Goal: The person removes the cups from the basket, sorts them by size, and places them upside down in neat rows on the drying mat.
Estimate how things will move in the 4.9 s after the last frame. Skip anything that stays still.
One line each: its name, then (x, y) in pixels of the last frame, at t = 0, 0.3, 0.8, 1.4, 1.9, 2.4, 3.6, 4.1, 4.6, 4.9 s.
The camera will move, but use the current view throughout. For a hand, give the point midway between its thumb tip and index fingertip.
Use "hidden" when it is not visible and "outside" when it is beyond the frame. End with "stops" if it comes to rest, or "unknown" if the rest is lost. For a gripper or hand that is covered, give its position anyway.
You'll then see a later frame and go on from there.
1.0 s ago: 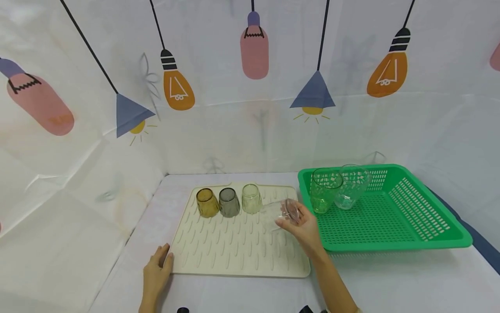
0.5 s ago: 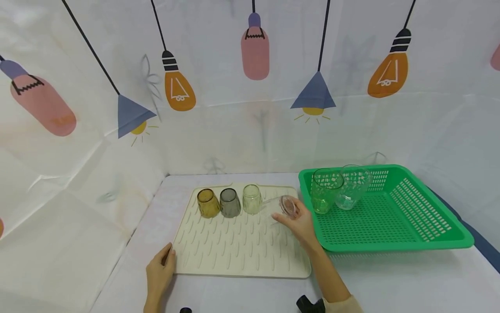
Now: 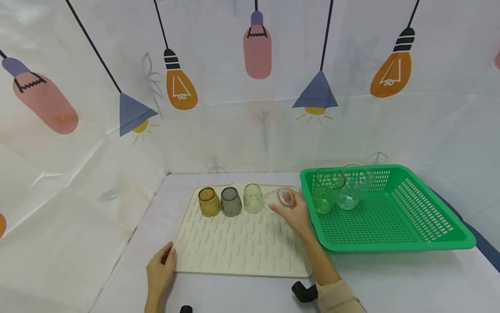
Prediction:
right hand: (280, 198) (280, 195) (279, 191) (276, 193) (274, 195) (275, 198) (343, 182) (368, 174) (367, 170) (364, 172)

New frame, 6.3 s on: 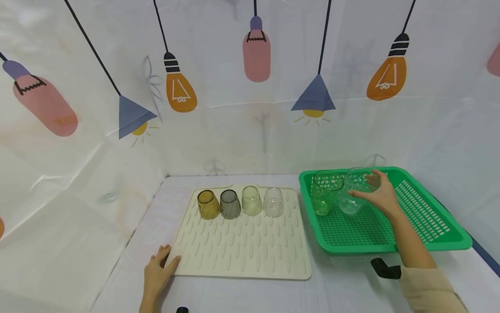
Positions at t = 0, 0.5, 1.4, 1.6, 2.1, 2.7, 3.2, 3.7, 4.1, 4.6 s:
tall clear glass: (357, 191) (367, 193) (348, 195) (336, 198) (310, 204) (291, 211) (285, 211) (282, 209) (279, 208) (271, 205)
left hand: (171, 255) (170, 251) (209, 216) (222, 212) (257, 206) (277, 205) (281, 203) (280, 203) (280, 205) (272, 203)
right hand: (368, 180) (379, 182) (358, 184) (344, 187) (314, 194) (294, 201) (288, 205) (285, 206) (286, 209) (289, 216)

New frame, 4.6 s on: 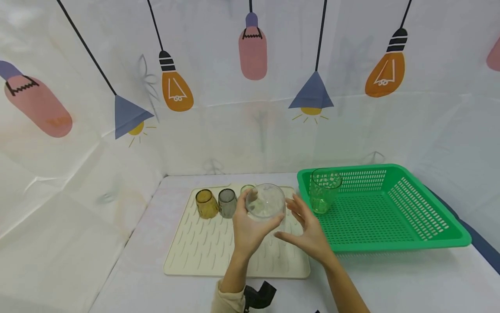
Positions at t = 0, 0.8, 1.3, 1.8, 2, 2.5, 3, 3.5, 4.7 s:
tall clear glass: (268, 205) (263, 210) (265, 211) (269, 211) (270, 210) (281, 212) (294, 218) (289, 224) (269, 228)
left hand: (269, 203) (250, 201) (240, 202) (246, 203) (246, 205) (254, 212) (227, 242) (175, 255) (165, 256)
right hand: (287, 215) (290, 222) (287, 225) (286, 223) (288, 220) (299, 212) (313, 210) (302, 214) (272, 213)

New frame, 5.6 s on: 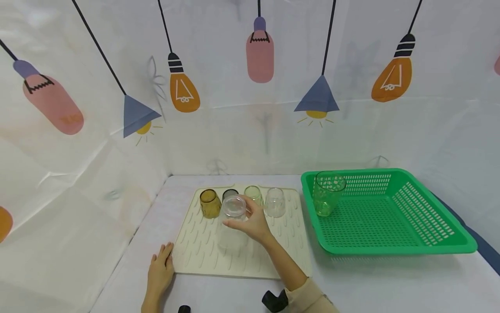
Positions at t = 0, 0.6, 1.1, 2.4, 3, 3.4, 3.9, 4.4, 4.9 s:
tall clear glass: (233, 223) (209, 220) (203, 222) stops
right hand: (229, 211) (202, 212) (195, 215) (237, 213) (295, 188) (326, 180) (337, 182) (332, 185) (339, 180)

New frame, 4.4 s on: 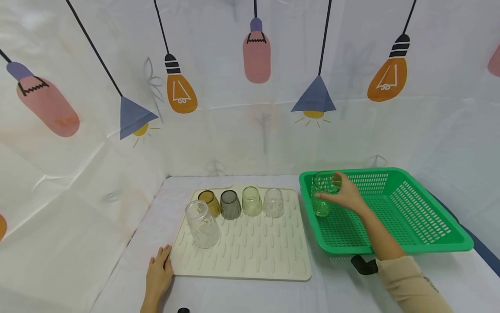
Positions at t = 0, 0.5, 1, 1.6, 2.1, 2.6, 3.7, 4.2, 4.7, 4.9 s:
tall green glass: (325, 194) (329, 191) (334, 196) (337, 199) (337, 200) (325, 205) (293, 217) (286, 220) (283, 220) (280, 219)
left hand: (166, 257) (165, 256) (163, 248) (168, 239) (188, 234) (217, 226) (270, 212) (279, 211) stops
right hand: (330, 185) (337, 180) (343, 183) (344, 187) (343, 188) (331, 192) (296, 205) (288, 210) (286, 213) (283, 214)

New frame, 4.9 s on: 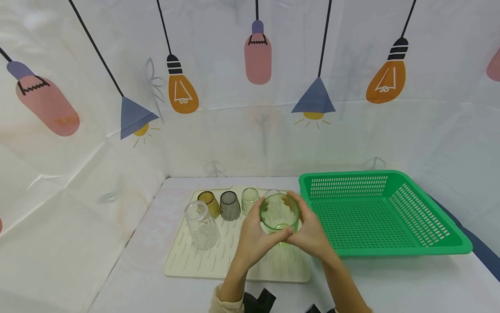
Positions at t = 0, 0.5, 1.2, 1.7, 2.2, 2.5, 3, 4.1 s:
tall green glass: (280, 218) (278, 216) (274, 218) (276, 219) (278, 218) (278, 216) (284, 216) (303, 230)
left hand: (280, 213) (276, 213) (272, 215) (256, 212) (249, 213) (253, 213) (260, 216) (194, 256)
right hand: (283, 215) (278, 217) (291, 217) (297, 222) (302, 225) (302, 222) (305, 216) (309, 217)

